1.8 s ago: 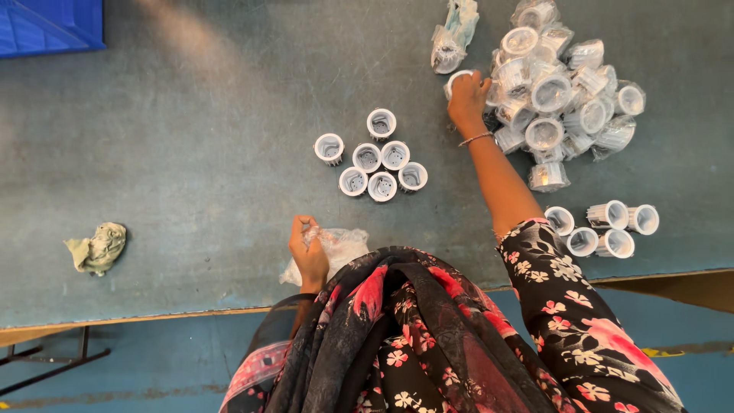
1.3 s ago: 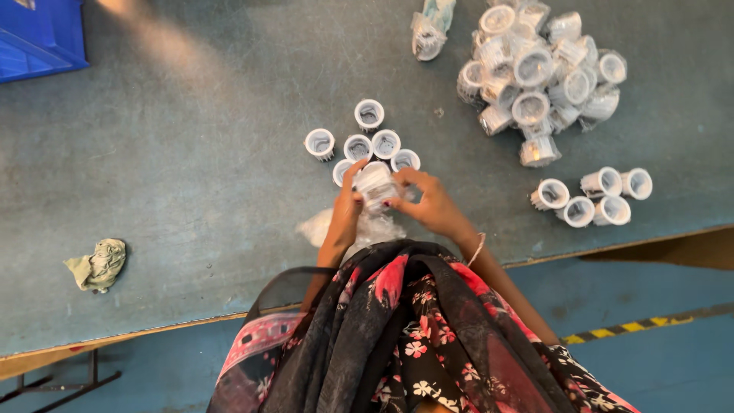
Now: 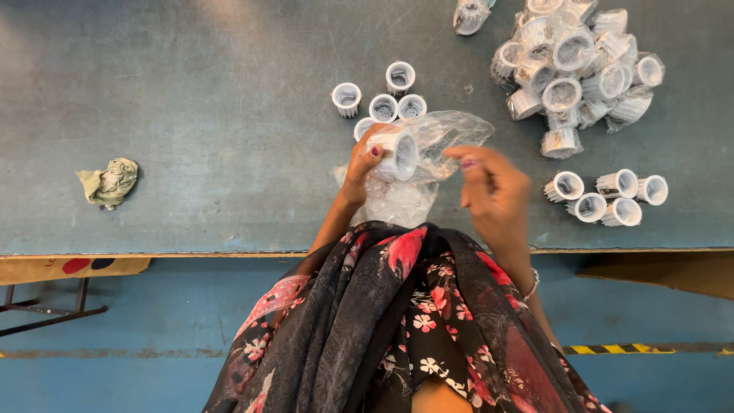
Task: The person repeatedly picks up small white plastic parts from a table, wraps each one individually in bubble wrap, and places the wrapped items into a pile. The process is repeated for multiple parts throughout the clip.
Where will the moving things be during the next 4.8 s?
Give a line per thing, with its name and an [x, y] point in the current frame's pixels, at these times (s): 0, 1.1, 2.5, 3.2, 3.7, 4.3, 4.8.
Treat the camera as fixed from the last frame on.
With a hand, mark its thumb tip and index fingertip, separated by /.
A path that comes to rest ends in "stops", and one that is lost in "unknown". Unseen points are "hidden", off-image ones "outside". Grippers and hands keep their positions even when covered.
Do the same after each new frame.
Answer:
white ribbed plastic cup: [393, 153] [465, 154] [442, 176] [380, 67] [372, 82] stops
white ribbed plastic cup: [470, 16] [470, 16] [470, 16] [470, 16] [470, 16] [463, 58] [458, 155]
clear plastic wrapper: [442, 140] [389, 167] [421, 218] [365, 177] stops
clear plastic wrapper: [470, 16] [470, 16] [470, 16] [470, 16] [470, 16] [461, 59] [452, 152]
left hand: [375, 149]/[394, 127] [384, 141]/[373, 147] [445, 204]/[439, 159] [371, 157]/[357, 134] [347, 170]/[340, 158] [360, 168]/[356, 157] [438, 189]/[413, 126]
right hand: [468, 163]/[455, 159] [478, 149]/[483, 162] [425, 185]/[459, 163] [386, 56]/[392, 55] [395, 40]/[403, 27] [454, 61]/[469, 38] [475, 144]/[448, 141]

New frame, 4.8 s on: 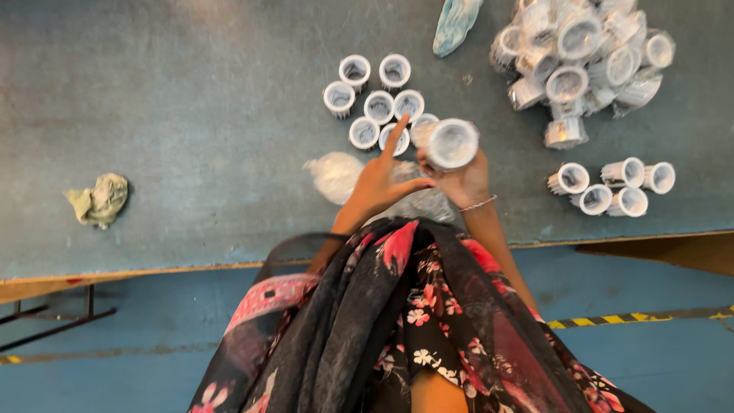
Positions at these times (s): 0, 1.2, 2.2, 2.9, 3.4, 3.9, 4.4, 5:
white ribbed plastic cup: [451, 143] [410, 159] [419, 159] [449, 175] [440, 171] [439, 177] [481, 166] [424, 188]
clear plastic wrapper: [445, 141] [434, 161] [452, 155] [470, 158] [460, 163] [454, 166] [392, 184] [440, 225]
left hand: [430, 182]/[402, 117] [415, 171]/[397, 130] [421, 173]/[407, 130] [427, 181]/[422, 157] [405, 151]/[415, 151] [410, 152]/[418, 152] [371, 148]/[357, 149] [428, 189]/[422, 144]
right hand: [469, 131]/[440, 129] [451, 180]/[457, 158] [485, 163]/[465, 148] [471, 162]/[473, 149] [466, 160]/[467, 149] [461, 168]/[459, 157] [501, 143]/[506, 149] [450, 155]/[456, 169]

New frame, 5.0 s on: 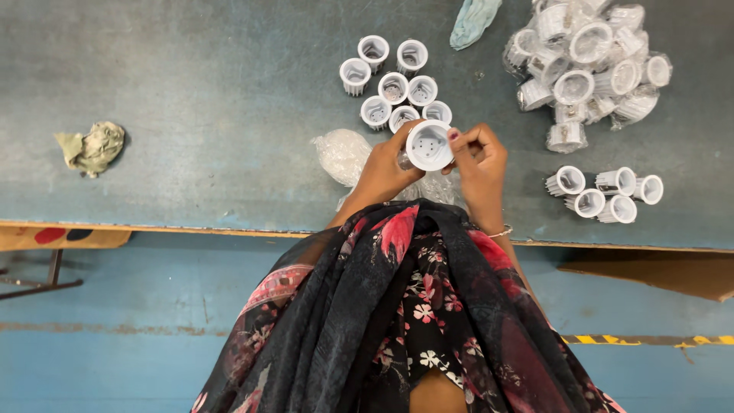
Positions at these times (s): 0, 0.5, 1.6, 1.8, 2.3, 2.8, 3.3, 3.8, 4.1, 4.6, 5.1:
white ribbed plastic cup: [430, 146] [436, 162] [674, 173] [665, 156] [665, 168] stops
white ribbed plastic cup: [591, 42] [591, 42] [591, 42] [591, 42] [591, 42] [591, 42] [589, 19] [576, 48] [443, 125] [417, 133] [401, 136]
clear plastic wrapper: [591, 42] [591, 42] [591, 42] [591, 42] [591, 42] [591, 42] [589, 19] [576, 48] [441, 126] [415, 136] [411, 140]
left hand: [426, 168]/[425, 123] [428, 179]/[432, 135] [455, 170]/[462, 146] [463, 170]/[466, 145] [454, 167]/[450, 153] [460, 153]/[459, 147] [484, 121]/[481, 116] [441, 119]/[438, 115] [404, 131]/[407, 120] [389, 116]/[410, 114] [382, 116]/[404, 118]
right hand: [453, 132]/[456, 148] [432, 141]/[450, 157] [647, 173]/[647, 195] [632, 155]/[638, 173] [619, 133]/[620, 137] [566, 63]/[575, 53] [568, 26]/[579, 24] [570, 49]/[569, 50] [451, 123]/[450, 122] [430, 134]/[431, 131] [446, 141]/[435, 138]

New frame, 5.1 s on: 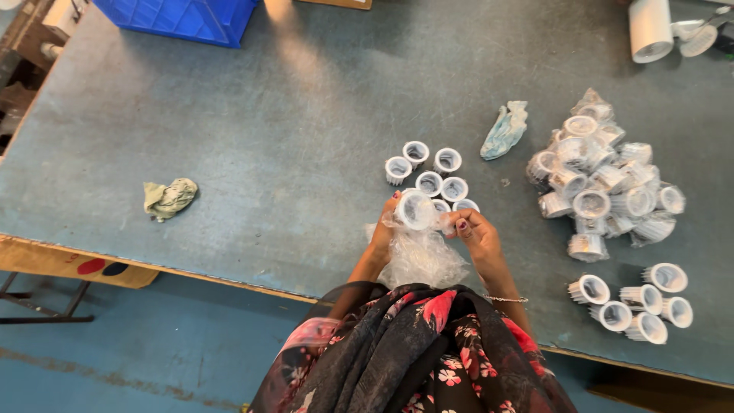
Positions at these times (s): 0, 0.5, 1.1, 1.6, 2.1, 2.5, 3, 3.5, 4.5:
white ribbed plastic cup: [415, 211] [417, 211] [426, 220] [432, 222] [425, 220] [406, 217] [415, 223] [441, 242] [469, 249]
clear plastic wrapper: [424, 216] [439, 218] [462, 226] [468, 232] [461, 228] [435, 221] [437, 236] [453, 248] [467, 295]
left hand: [401, 194]/[421, 198] [393, 198]/[417, 200] [407, 202]/[427, 206] [413, 208]/[430, 214] [406, 210]/[423, 211] [383, 208]/[402, 210] [395, 210]/[416, 220] [415, 228]/[429, 236] [457, 271]/[455, 226]
right hand: [457, 222]/[446, 219] [473, 226]/[471, 224] [501, 227]/[509, 224] [501, 245]/[516, 236] [495, 240]/[506, 241] [494, 241]/[506, 228] [478, 254]/[463, 248] [464, 248]/[468, 231] [496, 247]/[486, 243]

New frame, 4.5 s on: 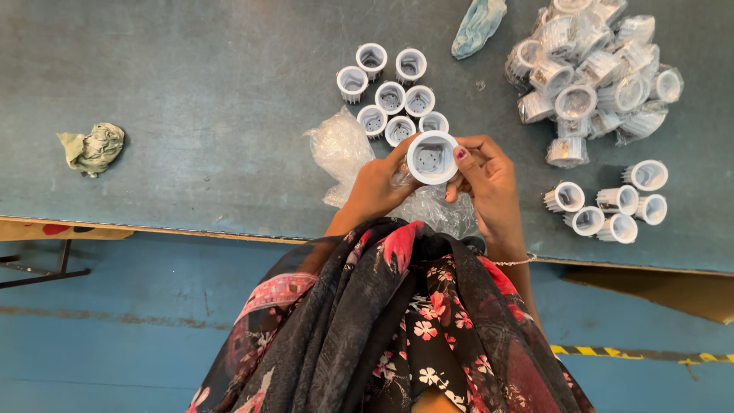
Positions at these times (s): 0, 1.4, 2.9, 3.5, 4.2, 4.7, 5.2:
white ribbed plastic cup: [432, 157] [422, 158] [435, 208] [440, 221] [439, 214] [701, 196] [682, 198]
left hand: [424, 182]/[419, 132] [412, 182]/[412, 134] [413, 203]/[433, 165] [415, 209]/[439, 177] [411, 212]/[433, 167] [385, 162]/[384, 129] [426, 163]/[424, 135]
right hand: [460, 151]/[450, 148] [443, 176]/[439, 151] [448, 191]/[436, 189] [455, 209]/[446, 207] [451, 207]/[448, 188] [713, 196]/[722, 192] [627, 165]/[646, 145]

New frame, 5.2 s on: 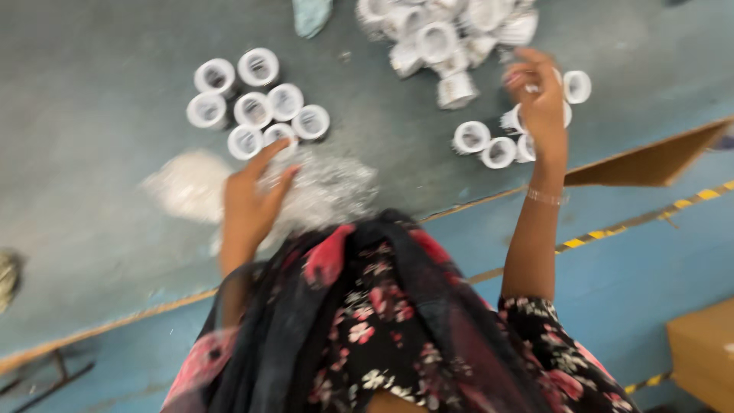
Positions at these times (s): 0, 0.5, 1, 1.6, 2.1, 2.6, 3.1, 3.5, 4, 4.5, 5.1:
wad of clear plastic wrappers: [326, 193] [308, 166] [361, 137] [376, 140] [330, 176] [317, 145] [316, 152] [307, 145] [310, 166] [323, 164] [336, 180]
left hand: [299, 169]/[286, 141] [303, 124]/[288, 108] [291, 155]/[266, 129] [300, 187]/[296, 195] [307, 175]/[298, 167] [316, 177]/[313, 168] [305, 184]/[298, 169] [291, 180]/[282, 169] [318, 195]/[309, 188] [319, 189]/[305, 182] [320, 189]/[313, 186]
right hand: [509, 82]/[521, 53] [307, 191]/[299, 121] [367, 133]/[363, 104] [386, 142]/[375, 118] [358, 178]/[341, 164] [355, 165]/[339, 150] [345, 161]/[334, 149] [322, 171]/[324, 140] [327, 176]/[330, 168] [342, 182]/[338, 153] [338, 192]/[339, 175]

